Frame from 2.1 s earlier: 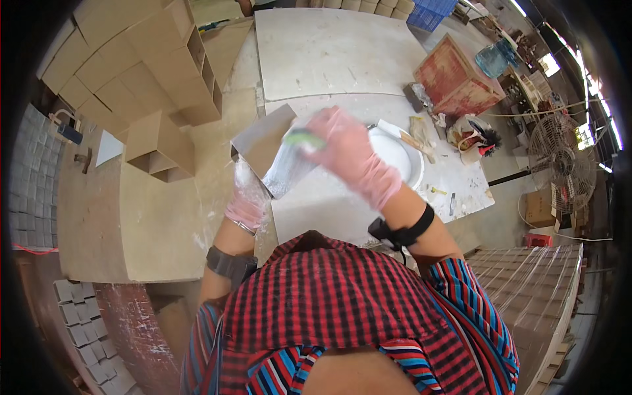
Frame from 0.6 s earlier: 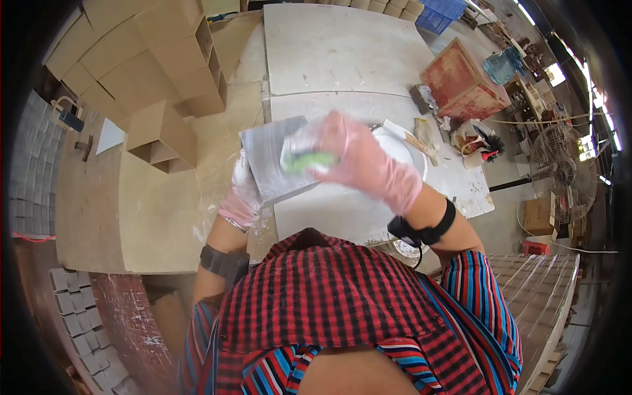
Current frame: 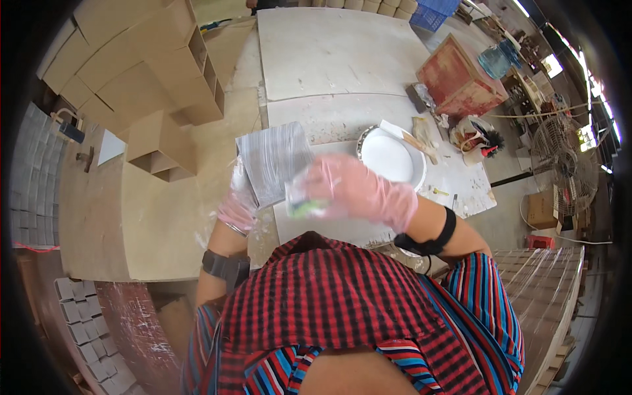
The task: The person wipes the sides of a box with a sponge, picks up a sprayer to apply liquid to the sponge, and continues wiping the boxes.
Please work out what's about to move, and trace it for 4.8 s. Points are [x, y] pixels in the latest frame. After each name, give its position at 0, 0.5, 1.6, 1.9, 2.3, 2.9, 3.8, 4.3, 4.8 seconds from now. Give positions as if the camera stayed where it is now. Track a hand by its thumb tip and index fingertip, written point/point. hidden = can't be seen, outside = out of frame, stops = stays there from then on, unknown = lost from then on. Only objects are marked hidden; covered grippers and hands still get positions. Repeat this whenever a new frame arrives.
green sponge: [306, 205] [296, 142] [376, 159] [369, 162] [350, 170] [318, 211] [329, 245] [309, 225] [289, 223]
white-coated open box: [275, 163] [297, 175] [296, 169] stops
brown open box: [157, 144] [157, 144] [157, 144] [157, 144] [158, 143] [247, 229] [309, 231] [314, 233] [316, 234]
left hand: [246, 150]/[276, 141] [268, 152]/[295, 143] [254, 146]/[265, 145] [140, 162]/[146, 154] [165, 144]/[167, 141] [196, 222]/[218, 213] [278, 214]/[293, 213] [280, 215]/[292, 212] [292, 221]/[290, 221]
right hand: [307, 198]/[293, 191] [293, 146]/[281, 130] [375, 152]/[382, 143] [373, 150]/[372, 141] [365, 158]/[352, 150] [324, 197]/[311, 184] [327, 246]/[327, 237] [301, 238]/[301, 225] [291, 234]/[291, 217]

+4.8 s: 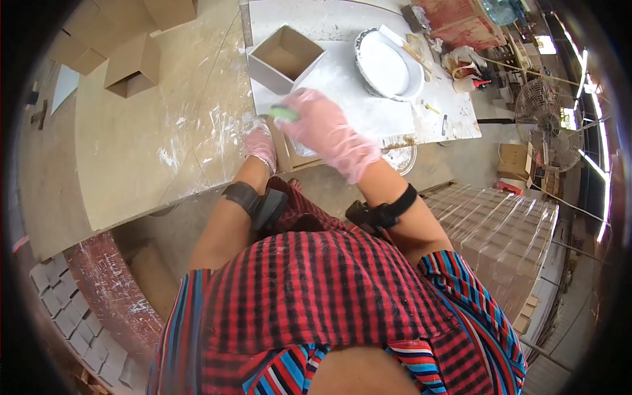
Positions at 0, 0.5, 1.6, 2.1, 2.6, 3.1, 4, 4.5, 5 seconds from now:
green sponge: [281, 114] [284, 182] [324, 114] [335, 158] [345, 137] [289, 122] [299, 152] [302, 174] [326, 125]
brown open box: [296, 144] [303, 136] [302, 138] [301, 145] [300, 142] [289, 146] [299, 131] [302, 139] [306, 135]
left hand: [269, 129]/[267, 131] [266, 135]/[264, 135] [263, 139]/[261, 137] [262, 138]/[260, 134] [261, 142]/[260, 141] [268, 142]/[266, 140] [268, 131]/[270, 134] [269, 148]/[265, 142] [270, 127]/[270, 120]
right hand: [285, 127]/[283, 108] [304, 183]/[287, 175] [325, 122]/[317, 110] [334, 155]/[332, 142] [342, 150]/[341, 135] [293, 125]/[304, 118] [305, 166]/[296, 148] [316, 179]/[299, 166] [336, 127]/[329, 110]

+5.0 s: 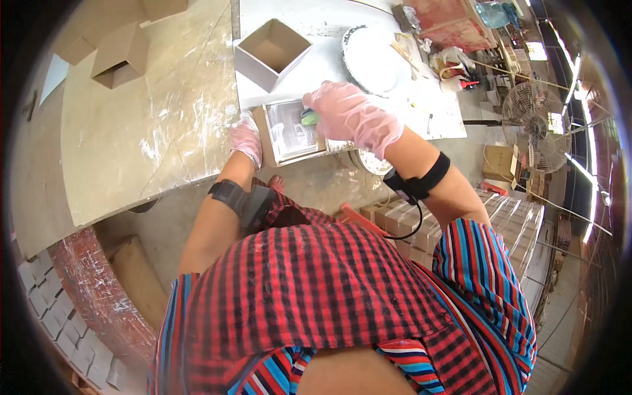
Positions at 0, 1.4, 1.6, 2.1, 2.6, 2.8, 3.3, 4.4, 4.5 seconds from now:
green sponge: [310, 118] [307, 132] [310, 138] [324, 166] [321, 145] [305, 151] [283, 150] [375, 123] [373, 123]
brown open box: [289, 131] [291, 135] [290, 135] [293, 135] [293, 134] [291, 134] [284, 133] [176, 103] [173, 97]
left hand: [254, 122]/[254, 115] [254, 129]/[252, 126] [252, 129]/[251, 127] [253, 128]/[252, 125] [254, 124]/[253, 123] [253, 125]/[253, 123] [248, 125]/[246, 123] [155, 76]/[149, 75] [162, 75]/[156, 77]
right hand: [320, 121]/[313, 104] [322, 134]/[318, 116] [325, 141]/[319, 123] [339, 171]/[332, 150] [328, 154]/[321, 139] [310, 147]/[302, 130] [290, 145]/[285, 127] [376, 118]/[380, 107] [374, 118]/[378, 107]

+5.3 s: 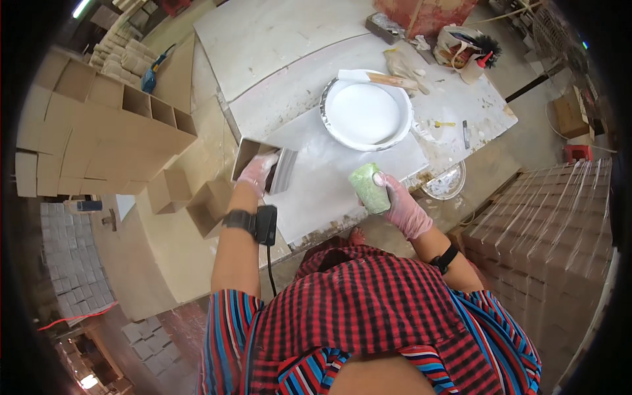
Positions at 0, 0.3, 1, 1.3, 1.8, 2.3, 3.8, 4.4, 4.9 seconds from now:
green sponge: [369, 188] [354, 174] [319, 164] [266, 142] [181, 148] [163, 126] [240, 228] [249, 136] [218, 138]
white-coated open box: [265, 166] [253, 172] [200, 178] [204, 173] [222, 168] [251, 164] [202, 170] [176, 176] [177, 183]
left hand: [276, 159]/[281, 159] [238, 168]/[252, 156] [180, 178]/[187, 156] [177, 174]/[188, 151] [190, 156]/[212, 134] [219, 160]/[240, 140] [172, 169]/[192, 144] [197, 179]/[177, 153] [195, 173]/[170, 150]
right hand: [379, 174]/[361, 172] [359, 159]/[344, 153] [324, 145]/[310, 141] [258, 138]/[265, 116] [191, 161]/[171, 147] [168, 148]/[160, 130] [237, 227]/[219, 218] [243, 121]/[233, 105] [209, 131]/[201, 110]

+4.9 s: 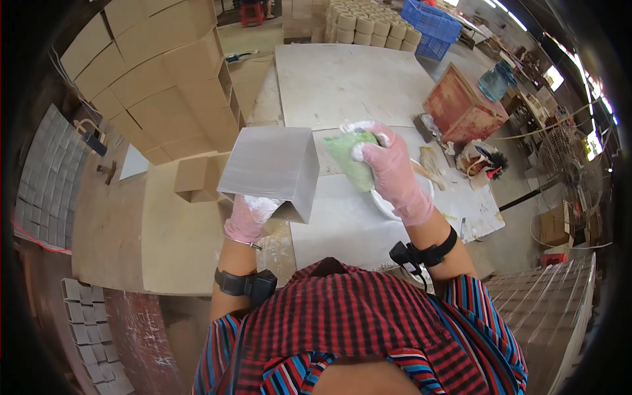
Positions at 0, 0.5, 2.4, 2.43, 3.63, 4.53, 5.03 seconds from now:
green sponge: [351, 158] [339, 147] [317, 122] [315, 120] [258, 198] [295, 136] [345, 161]
white-coated open box: [271, 172] [274, 178] [273, 167] [272, 167] [280, 169] [284, 178] [268, 171]
left hand: [291, 173]/[282, 142] [237, 167]/[257, 153] [257, 162]/[274, 148] [258, 162]/[274, 148] [271, 167]/[282, 148] [241, 158]/[272, 146] [228, 158]/[257, 145]
right hand: [352, 149]/[344, 132] [343, 134]/[333, 122] [310, 112]/[306, 105] [307, 116]/[306, 107] [267, 215]/[260, 187] [293, 157]/[289, 142] [362, 124]/[318, 140]

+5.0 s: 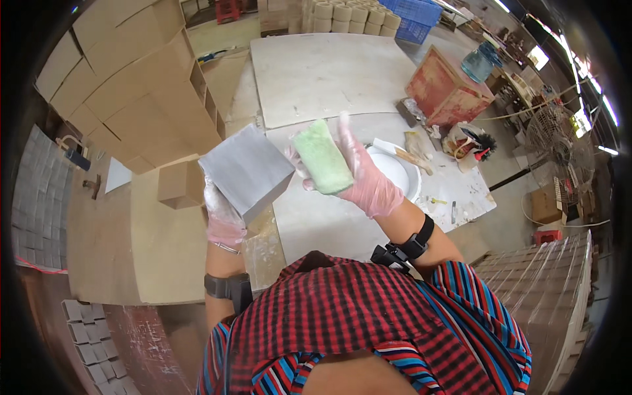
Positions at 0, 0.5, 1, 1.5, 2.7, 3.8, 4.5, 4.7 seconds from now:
green sponge: [323, 157] [334, 149] [274, 131] [292, 207] [265, 136] [314, 146] [268, 155] [272, 200]
white-coated open box: [247, 172] [259, 170] [274, 183] [256, 169] [267, 188] [259, 175] [270, 185] [263, 176]
left hand: [204, 163]/[233, 146] [215, 159]/[243, 144] [231, 160]/[260, 149] [221, 158]/[254, 145] [218, 167]/[248, 153] [216, 158]/[241, 144] [226, 163]/[250, 148] [226, 161]/[252, 148]
right hand: [338, 116]/[293, 137] [341, 129]/[320, 121] [273, 146]/[266, 115] [288, 209]/[277, 187] [263, 150]/[255, 132] [322, 128]/[298, 122] [275, 162]/[269, 133] [279, 224]/[265, 202]

